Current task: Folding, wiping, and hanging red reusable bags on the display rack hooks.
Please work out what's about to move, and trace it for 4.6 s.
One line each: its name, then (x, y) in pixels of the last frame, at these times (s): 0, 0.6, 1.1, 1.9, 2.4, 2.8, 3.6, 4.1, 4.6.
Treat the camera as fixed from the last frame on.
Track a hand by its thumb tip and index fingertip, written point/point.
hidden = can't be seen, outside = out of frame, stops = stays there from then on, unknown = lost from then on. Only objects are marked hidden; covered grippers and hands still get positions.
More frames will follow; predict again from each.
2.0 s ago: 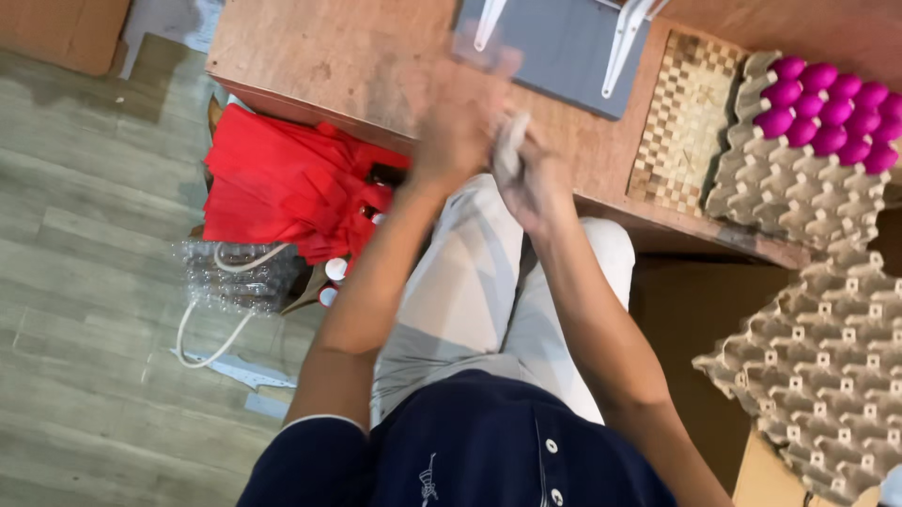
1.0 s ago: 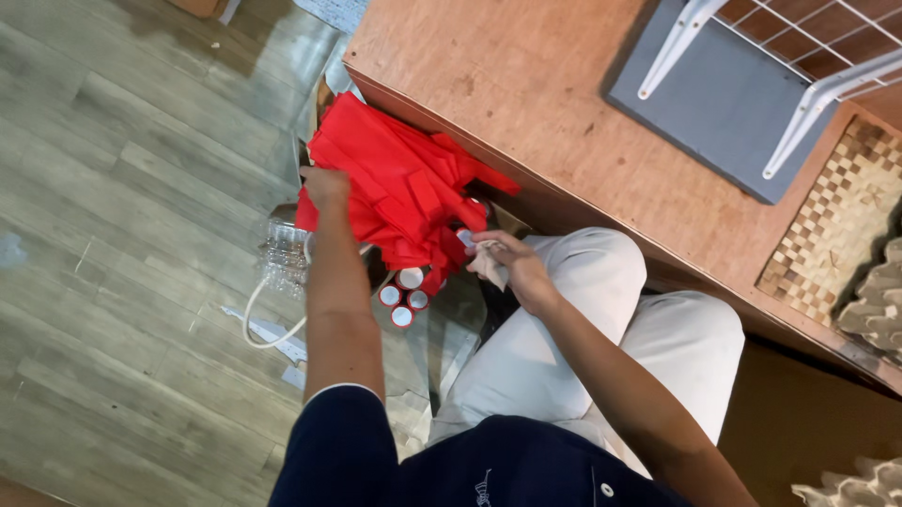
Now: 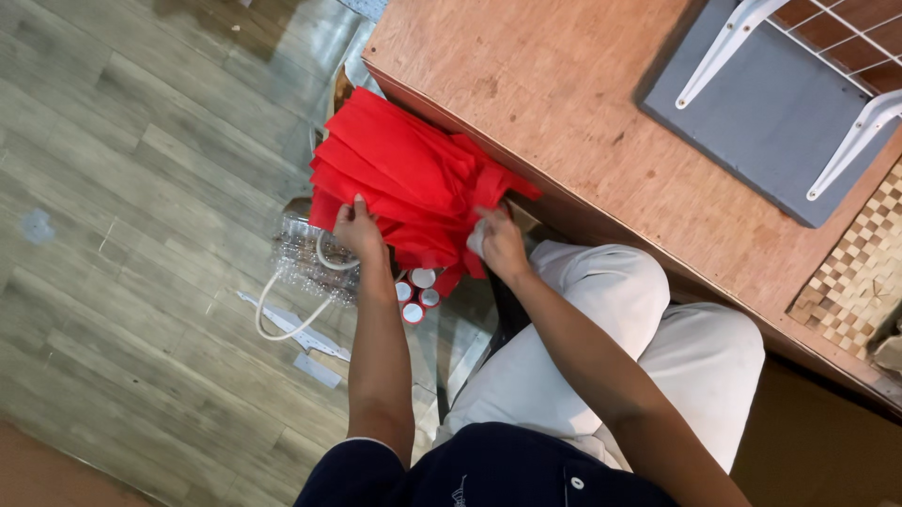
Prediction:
stack of red reusable bags: (406, 180) (424, 184) (433, 179) (437, 168) (427, 172) (431, 168) (849, 285) (842, 316) (837, 297)
small off-white wiping cloth: (476, 239) (472, 287) (491, 258) hidden hidden hidden hidden hidden (761, 389)
left hand: (356, 189)/(360, 195) (382, 121)/(358, 158) (395, 138)/(401, 142) (371, 118)/(312, 121) (394, 138)/(362, 136) (413, 136)/(386, 95) (587, 288)/(593, 235) (696, 420)/(699, 421) (725, 367)/(770, 303)
right hand: (483, 225)/(466, 202) (464, 268)/(439, 259) (475, 257)/(463, 248) (503, 217)/(498, 169) (482, 205)/(468, 173) (476, 215)/(460, 184) (772, 296)/(785, 240) (889, 287)/(883, 241) (783, 367)/(781, 348)

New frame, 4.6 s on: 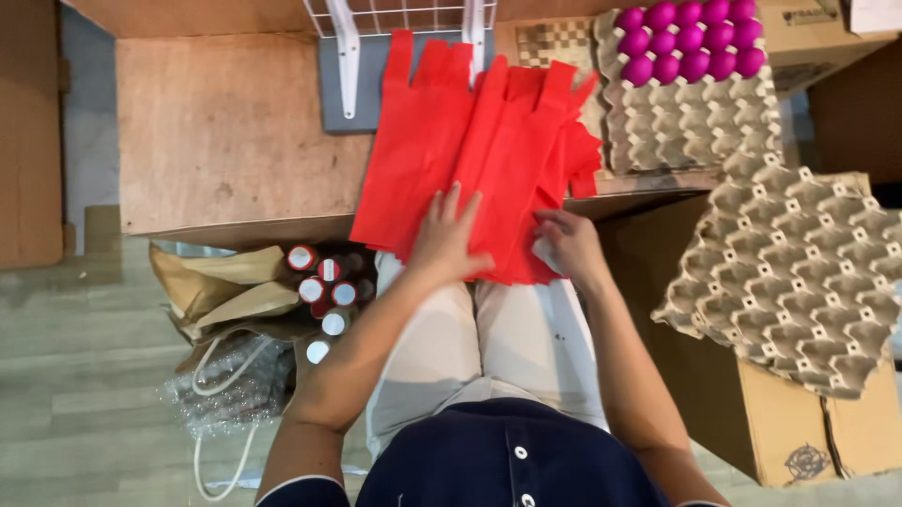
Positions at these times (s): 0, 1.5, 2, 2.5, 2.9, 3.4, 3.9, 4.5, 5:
stack of red reusable bags: (476, 166) (470, 162) (474, 167) (481, 163) (482, 168) (487, 166) (492, 179) (492, 174) (492, 169)
small off-white wiping cloth: (544, 253) hidden (508, 229) (549, 221) (529, 239) hidden hidden hidden hidden
left hand: (492, 258)/(480, 196) (400, 201)/(377, 175) (397, 199)/(374, 190) (400, 187)/(393, 167) (407, 189)/(392, 181) (419, 204)/(410, 203) (397, 236)/(407, 229) (411, 229)/(410, 218) (421, 240)/(416, 223)
right hand: (539, 228)/(532, 217) (470, 187)/(486, 186) (498, 197)/(513, 179) (530, 193)/(545, 161) (511, 204)/(530, 191) (553, 192)/(558, 175) (443, 277)/(436, 245) (441, 283)/(438, 239) (449, 250)/(451, 230)

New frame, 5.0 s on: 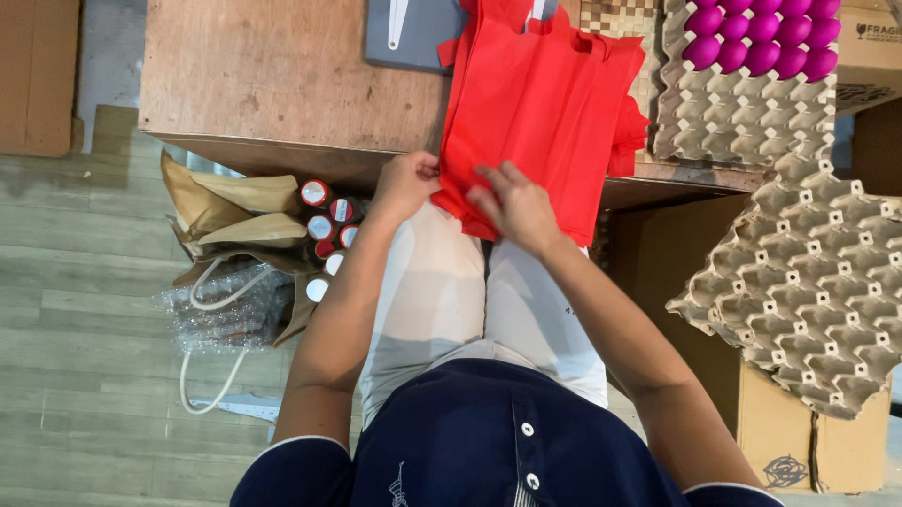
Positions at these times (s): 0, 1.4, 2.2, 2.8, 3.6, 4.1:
stack of red reusable bags: (538, 124) (525, 125) (509, 122) (557, 111) (553, 110) (528, 111)
left hand: (449, 186)/(447, 169) (541, 232)/(566, 215) (394, 152)/(372, 135) (518, 126)/(517, 117) (458, 159)/(418, 144) (596, 177)/(585, 137)
right hand: (478, 201)/(483, 181) (602, 98)/(608, 105) (577, 99)/(564, 43) outside/(791, 40) (881, 5)/(856, 39) unknown

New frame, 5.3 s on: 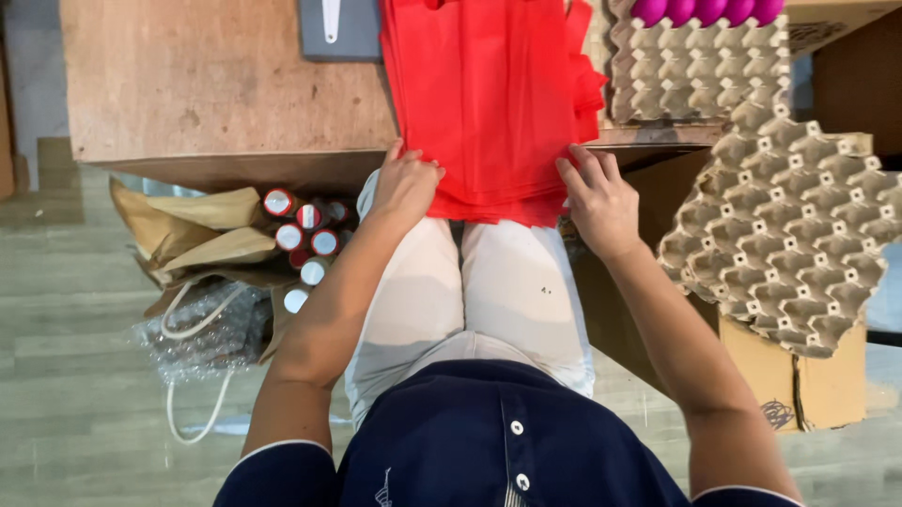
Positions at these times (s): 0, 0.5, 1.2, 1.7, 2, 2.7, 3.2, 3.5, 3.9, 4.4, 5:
stack of red reusable bags: (486, 101) (481, 99) (489, 104) (497, 81) (487, 115) (492, 103) (484, 95) (493, 91) (494, 86) (506, 113) (507, 132)
small off-white wiping cloth: hidden (578, 174) (582, 199) (604, 144) (583, 162) (551, 190) (542, 198) (537, 203) (531, 210) (560, 244) (576, 261)
left hand: (445, 179)/(449, 174) (544, 236)/(550, 145) (504, 190)/(559, 141) (431, 98)/(498, 60) (476, 215)/(503, 173) (492, 182)/(519, 149) (456, 105)/(476, 65) (484, 70)/(484, 54) (468, 13)/(462, 11) (520, 191)/(522, 188) (540, 240)/(564, 200)
right hand: (578, 188)/(562, 173) (555, 186)/(567, 156) (578, 165)/(564, 170) (574, 89)/(586, 27) (531, 199)/(546, 181) (543, 120)/(529, 154) (535, 162)/(525, 161) (477, 206)/(484, 202) (541, 170)/(540, 187) (580, 224)/(579, 222) (600, 229)/(587, 232)

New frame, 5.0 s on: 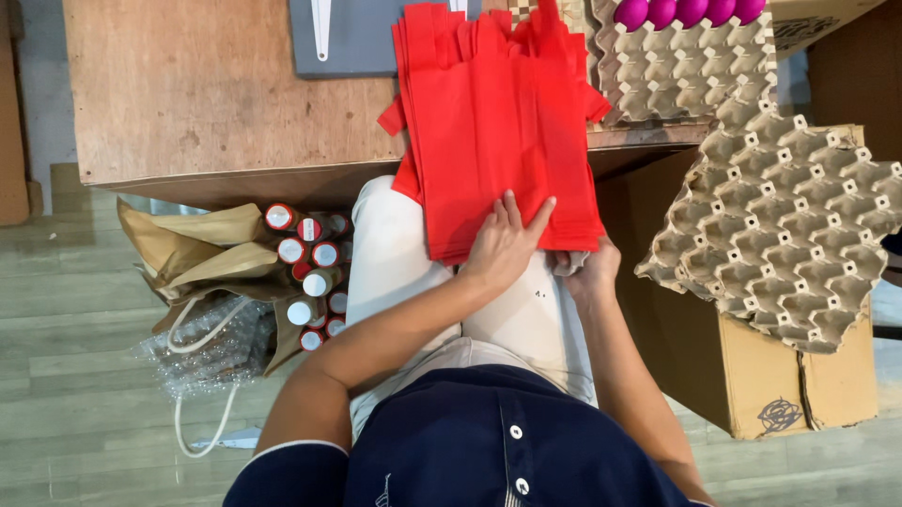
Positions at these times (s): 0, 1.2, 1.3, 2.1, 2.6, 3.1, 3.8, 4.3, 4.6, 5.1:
stack of red reusable bags: (496, 138) (492, 94) (487, 94) (428, 95) (426, 113) (428, 103) (456, 148) (465, 152) stops
small off-white wiping cloth: (572, 262) (528, 165) (523, 147) (478, 66) (457, 238) (471, 208) (546, 272) hidden hidden hidden
left hand: (534, 243)/(556, 202) (435, 184)/(384, 157) (434, 186)/(400, 155) (382, 133)/(375, 148) (427, 186)/(403, 186) (389, 190)/(381, 188) (360, 209)/(376, 212) (376, 211)/(386, 218) (392, 205)/(399, 199) (400, 213)/(404, 200)
right hand: (594, 229)/(582, 233) (525, 122)/(529, 118) (518, 105)/(528, 108) (483, 19)/(484, 23) (450, 177)/(458, 164) (453, 137)/(464, 115) (528, 201)/(529, 186) (487, 232)/(510, 187) (411, 253)/(419, 192) (454, 241)/(440, 194)

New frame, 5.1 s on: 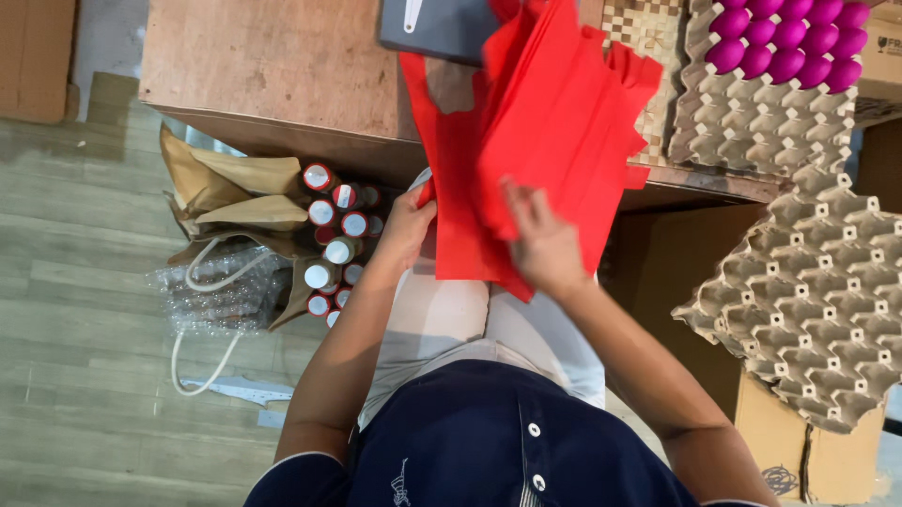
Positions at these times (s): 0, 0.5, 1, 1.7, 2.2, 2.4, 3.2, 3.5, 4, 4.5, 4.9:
stack of red reusable bags: (538, 155) (540, 151) (544, 150) (551, 138) (600, 122) (630, 122) (554, 141) (582, 128) (631, 123) (565, 120) (620, 72)
left hand: (456, 198)/(463, 187) (469, 198)/(469, 176) (470, 203)/(472, 174) (483, 208)/(479, 157) (459, 198)/(465, 189) (463, 176)/(485, 148) (503, 174)/(484, 129) (568, 118)/(543, 87) (510, 136)/(493, 135) (508, 118)/(506, 106) (619, 108)/(625, 58)
right hand: (504, 239)/(505, 189) (470, 269)/(482, 195) (483, 255)/(493, 186) (512, 226)/(516, 177) (669, 149)/(675, 127) (741, 138)/(739, 127) (500, 227)/(521, 195) (556, 221)/(590, 154) (695, 149)/(690, 163) (530, 216)/(541, 154) (623, 165)/(646, 97)

